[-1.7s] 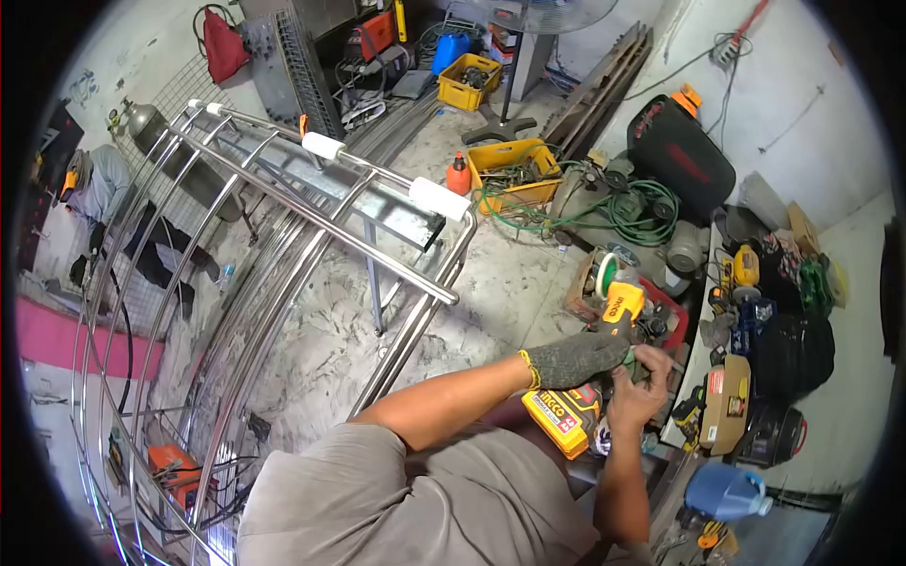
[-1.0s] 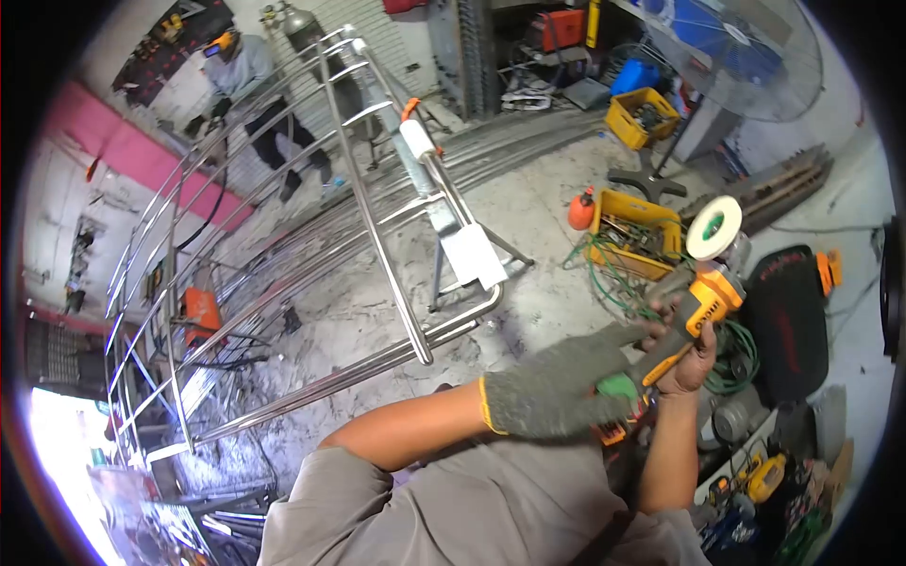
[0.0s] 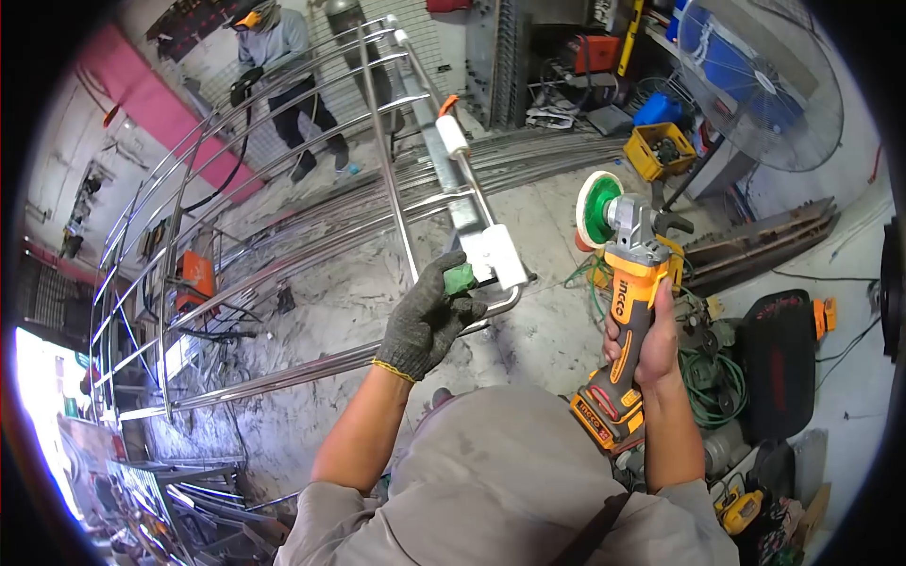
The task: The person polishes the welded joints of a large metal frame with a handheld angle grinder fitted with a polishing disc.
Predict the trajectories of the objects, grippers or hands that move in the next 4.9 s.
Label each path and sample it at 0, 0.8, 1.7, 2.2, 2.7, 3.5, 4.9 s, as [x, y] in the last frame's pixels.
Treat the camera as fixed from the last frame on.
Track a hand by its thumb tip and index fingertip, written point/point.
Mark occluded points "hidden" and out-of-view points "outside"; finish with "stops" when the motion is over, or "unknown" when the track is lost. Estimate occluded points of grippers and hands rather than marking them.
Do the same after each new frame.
yellow cordless angle grinder with polishing disc: [628, 318] [532, 306] [529, 348] [490, 373] [489, 376] [495, 370] [454, 328]
green polishing compound block: [459, 279] [385, 325] [393, 324] [380, 306] [384, 304] [379, 289] hidden
left hand: [446, 276]/[459, 258] [370, 330]/[388, 294] [390, 331]/[396, 292] [380, 316]/[375, 289] [388, 317]/[382, 291] [384, 303]/[376, 278] [486, 326]/[448, 295]
right hand: [671, 278]/[616, 293] [570, 247]/[508, 271] [546, 338]/[520, 330] [472, 372]/[478, 363] [469, 378]/[479, 363] [475, 369]/[484, 359] [435, 362]/[413, 321]

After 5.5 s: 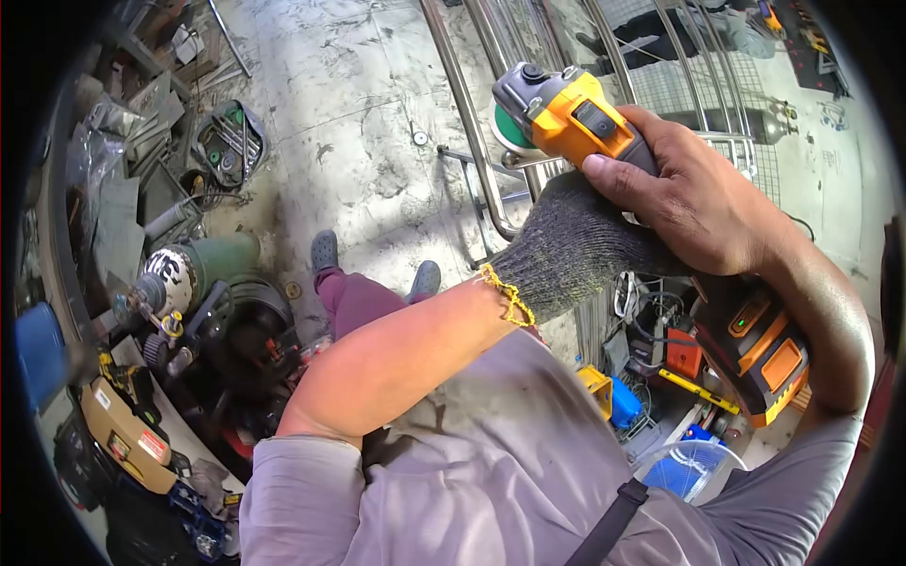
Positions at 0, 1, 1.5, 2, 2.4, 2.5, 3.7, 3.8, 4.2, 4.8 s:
yellow cordless angle grinder with polishing disc: [644, 181] [636, 201] [627, 225] [623, 249] [606, 264] [607, 267] [572, 311] [573, 324] [539, 295] [547, 262]
left hand: [665, 249]/[654, 192] [642, 227]/[645, 184] [648, 262]/[649, 218] [624, 265]/[635, 229] [593, 251]/[624, 237] [590, 253]/[622, 239] [577, 334]/[606, 290] [569, 325]/[600, 300] [527, 299]/[575, 286] [573, 319]/[605, 268]
right hand: [591, 167]/[596, 140] [612, 212]/[619, 154] [614, 237]/[627, 168] [609, 264]/[632, 195] [593, 286]/[626, 204] [593, 289]/[628, 208] [550, 336]/[617, 243] [545, 345]/[627, 253] [497, 304]/[580, 235] [505, 252]/[575, 189]

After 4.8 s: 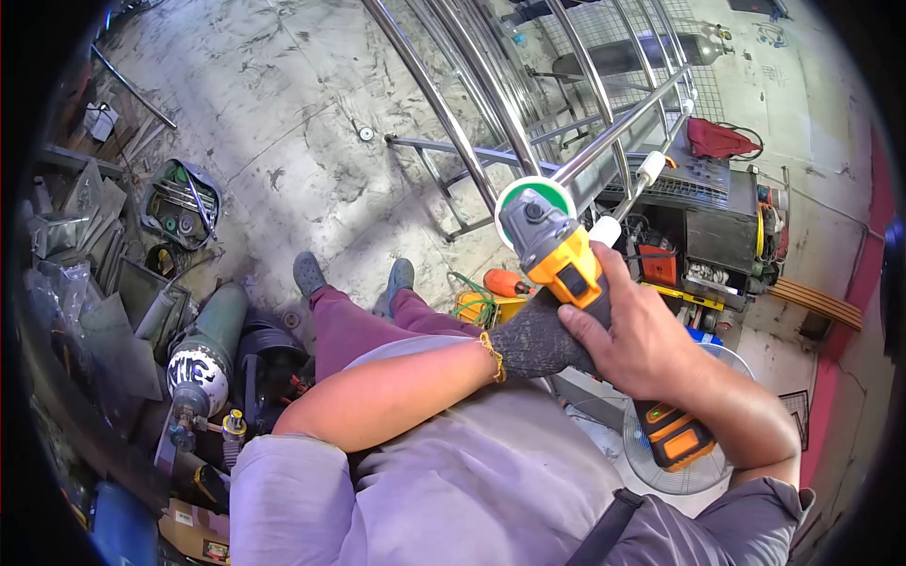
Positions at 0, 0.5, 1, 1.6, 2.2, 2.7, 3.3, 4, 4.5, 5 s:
yellow cordless angle grinder with polishing disc: [585, 294] [602, 320] [622, 285] [619, 258] [593, 278] [661, 279] [674, 316] [678, 314] [681, 296] [690, 255]
green polishing compound block: hidden hidden hidden hidden hidden [543, 323] [595, 273] [632, 258] [621, 245] hidden
left hand: [604, 323]/[616, 278] [598, 317]/[624, 303] [627, 334]/[637, 291] [608, 295]/[623, 272] [579, 266]/[602, 253] [566, 310]/[549, 274] [607, 277]/[584, 246] [642, 259]/[625, 237] [627, 251]/[610, 228] [601, 322]/[605, 311]
right hand: [573, 313]/[600, 243] [591, 340]/[624, 277] [614, 283]/[618, 254] [614, 260]/[630, 223] [589, 294]/[606, 238] [661, 276]/[655, 247] [683, 319]/[665, 283] [688, 322]/[665, 287] [686, 303]/[671, 266] [692, 264]/[675, 221]

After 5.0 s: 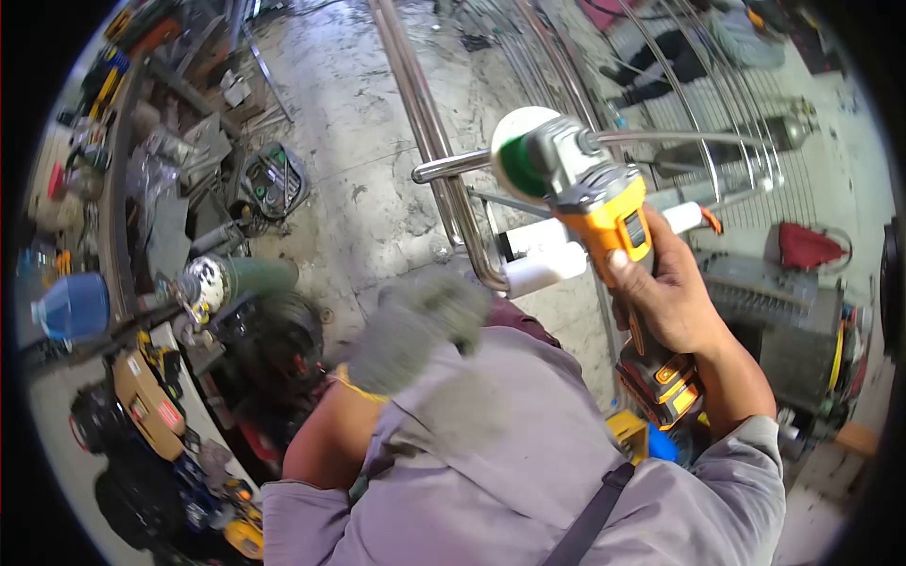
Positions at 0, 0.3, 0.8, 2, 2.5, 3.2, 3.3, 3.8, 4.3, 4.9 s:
yellow cordless angle grinder with polishing disc: [623, 255] [560, 218] [544, 206] [554, 224] [571, 225] [542, 234] [541, 242] [514, 222] [522, 279] [490, 274]
left hand: [463, 326]/[478, 318] [609, 253]/[601, 212] [616, 209]/[581, 172] [615, 211]/[584, 176] [618, 211]/[594, 183] [606, 216]/[574, 185] [606, 220]/[574, 190] [603, 229]/[582, 192] [621, 277]/[593, 243] [563, 300]/[560, 283]
right hand: [607, 254]/[605, 208] [541, 264]/[530, 199] [523, 271]/[516, 206] [547, 281]/[520, 213] [571, 268]/[534, 211] [544, 281]/[497, 225] [549, 296]/[499, 241] [496, 286]/[491, 229] [507, 345]/[490, 286] [477, 301]/[471, 243]

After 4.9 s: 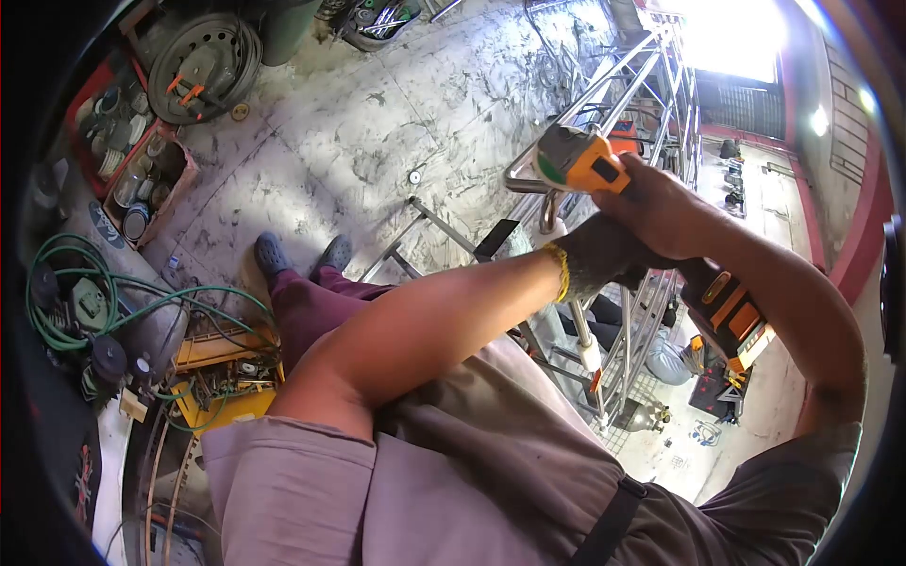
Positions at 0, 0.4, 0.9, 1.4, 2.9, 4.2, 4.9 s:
yellow cordless angle grinder with polishing disc: [634, 198] [634, 213] [617, 243] [619, 245] [670, 228] [665, 212] [638, 237]
left hand: [669, 251]/[665, 245] [670, 276]/[661, 255] [647, 275]/[637, 252] [626, 276]/[621, 259] [612, 218]/[615, 236] [613, 209]/[624, 235] [334, 198]/[355, 174]
right hand: [601, 198]/[617, 180] [609, 222]/[617, 193] [615, 255]/[619, 217] [623, 256]/[629, 225] [657, 222]/[656, 205] [657, 210]/[655, 199] [629, 241]/[634, 218]

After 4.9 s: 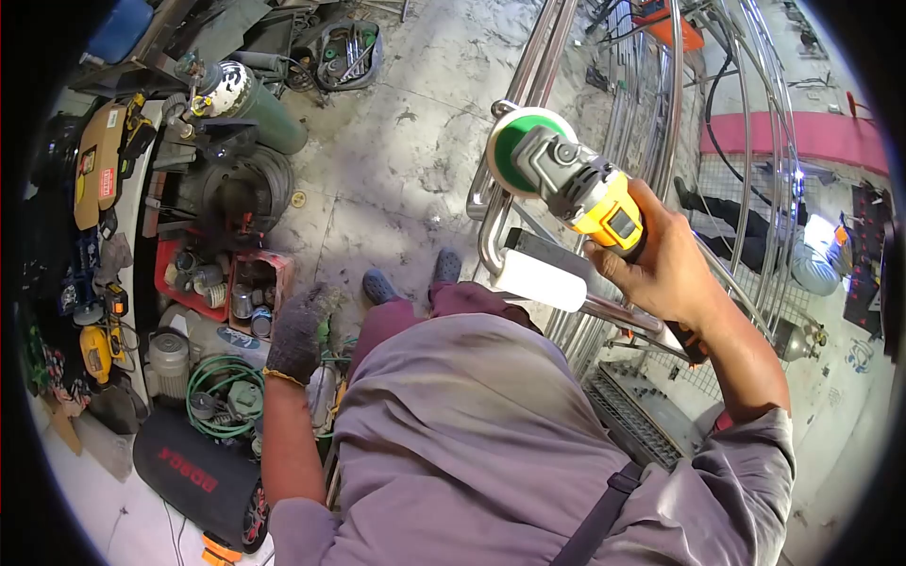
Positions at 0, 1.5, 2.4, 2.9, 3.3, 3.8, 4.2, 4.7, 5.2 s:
yellow cordless angle grinder with polishing disc: [619, 229] [713, 395] [671, 440] [724, 392] [711, 339] [689, 315] [687, 328] [685, 324] [693, 313]
green polishing compound block: hidden [469, 364] [600, 347] [672, 352] [663, 408] hidden hidden hidden hidden
left hand: [325, 319]/[330, 293] [477, 383]/[497, 353] [608, 359]/[599, 319] [673, 364]/[668, 339] [684, 400]/[678, 375] [712, 342]/[715, 305] [715, 342]/[709, 307] [699, 321]/[698, 287] [718, 317]/[714, 288]
right hand: [598, 248]/[610, 198] [689, 388]/[710, 353] [648, 449]/[669, 404] [711, 405]/[722, 362] [695, 357]/[708, 309] [669, 345]/[686, 304] [675, 355]/[685, 315] [687, 354]/[695, 315] [690, 342]/[696, 304]

